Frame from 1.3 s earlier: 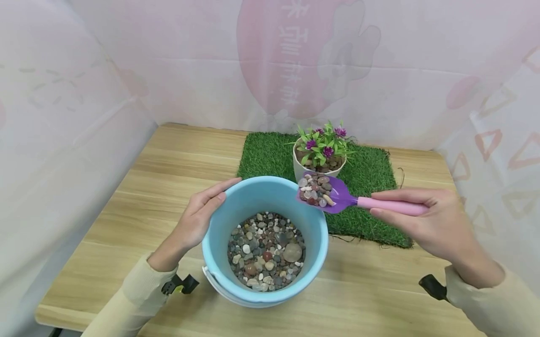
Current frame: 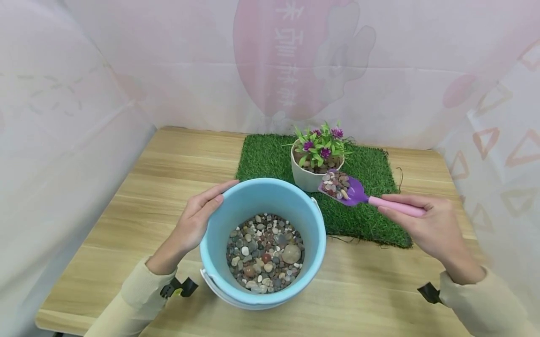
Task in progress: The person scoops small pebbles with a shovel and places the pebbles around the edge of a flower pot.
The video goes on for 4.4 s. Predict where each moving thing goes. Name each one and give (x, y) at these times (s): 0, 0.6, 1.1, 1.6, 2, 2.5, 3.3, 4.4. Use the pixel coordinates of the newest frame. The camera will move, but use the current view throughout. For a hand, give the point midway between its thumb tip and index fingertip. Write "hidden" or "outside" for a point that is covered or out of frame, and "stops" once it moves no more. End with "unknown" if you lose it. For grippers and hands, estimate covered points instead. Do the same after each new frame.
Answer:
purple shovel with pink handle: (366, 198) (362, 191) (356, 182) (355, 171) (353, 165) (354, 154) (352, 152) (358, 144)
right hand: (371, 203) (366, 196) (357, 186) (352, 174) (352, 166) (349, 158) (347, 154) (356, 151)

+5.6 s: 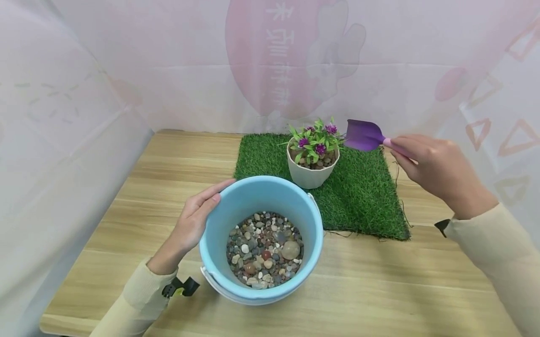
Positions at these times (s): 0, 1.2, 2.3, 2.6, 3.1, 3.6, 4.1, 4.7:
purple shovel with pink handle: (382, 141) (367, 170) (297, 205) (289, 208) (279, 213) (273, 217) (265, 224) (263, 234)
right hand: (379, 147) (379, 181) (301, 208) (298, 212) (287, 218) (274, 219) (260, 225) (258, 234)

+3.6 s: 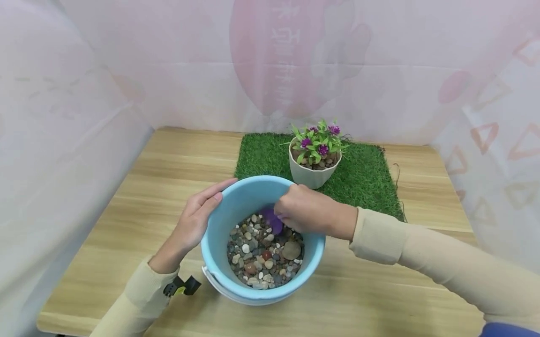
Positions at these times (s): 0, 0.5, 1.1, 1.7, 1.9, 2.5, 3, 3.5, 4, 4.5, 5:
purple shovel with pink handle: (275, 217) (267, 224) (265, 235) (268, 236) (272, 235) (288, 220) (301, 214) (317, 209) (334, 201) (360, 194) (372, 191)
right hand: (277, 219) (262, 226) (260, 234) (269, 235) (275, 233) (296, 219) (311, 214) (327, 211) (346, 204) (373, 195) (381, 191)

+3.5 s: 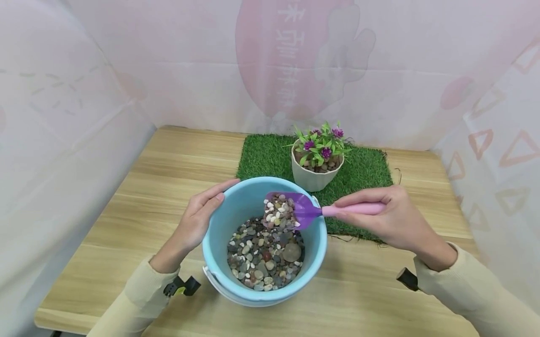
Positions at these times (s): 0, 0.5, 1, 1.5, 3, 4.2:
purple shovel with pink handle: (320, 212) (337, 204) (362, 197) (374, 194) (357, 177) (346, 167)
right hand: (330, 214) (349, 207) (376, 199) (384, 195) (359, 178) (346, 163)

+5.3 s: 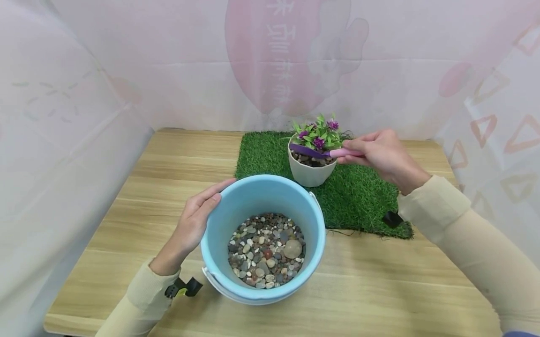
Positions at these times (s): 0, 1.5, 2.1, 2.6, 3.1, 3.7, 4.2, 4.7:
purple shovel with pink handle: (329, 154) (333, 159) (334, 163) (343, 172) (353, 177) (360, 177) (354, 180) (339, 193)
right hand: (334, 145) (337, 150) (339, 155) (346, 166) (357, 175) (367, 178) (366, 182) (352, 198)

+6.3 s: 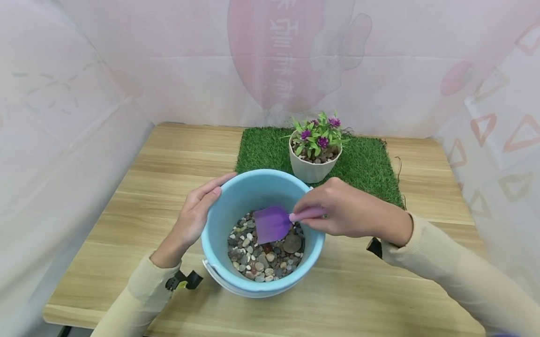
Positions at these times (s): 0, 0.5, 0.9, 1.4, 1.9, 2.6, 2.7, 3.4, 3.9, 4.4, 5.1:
purple shovel with pink handle: (289, 218) (279, 227) (271, 229) (264, 233) (262, 232) (265, 228) (266, 227) (269, 224) (276, 218) (293, 209) (318, 201)
right hand: (290, 221) (277, 228) (267, 231) (259, 234) (258, 232) (268, 228) (268, 227) (276, 224) (286, 217) (305, 210) (331, 205)

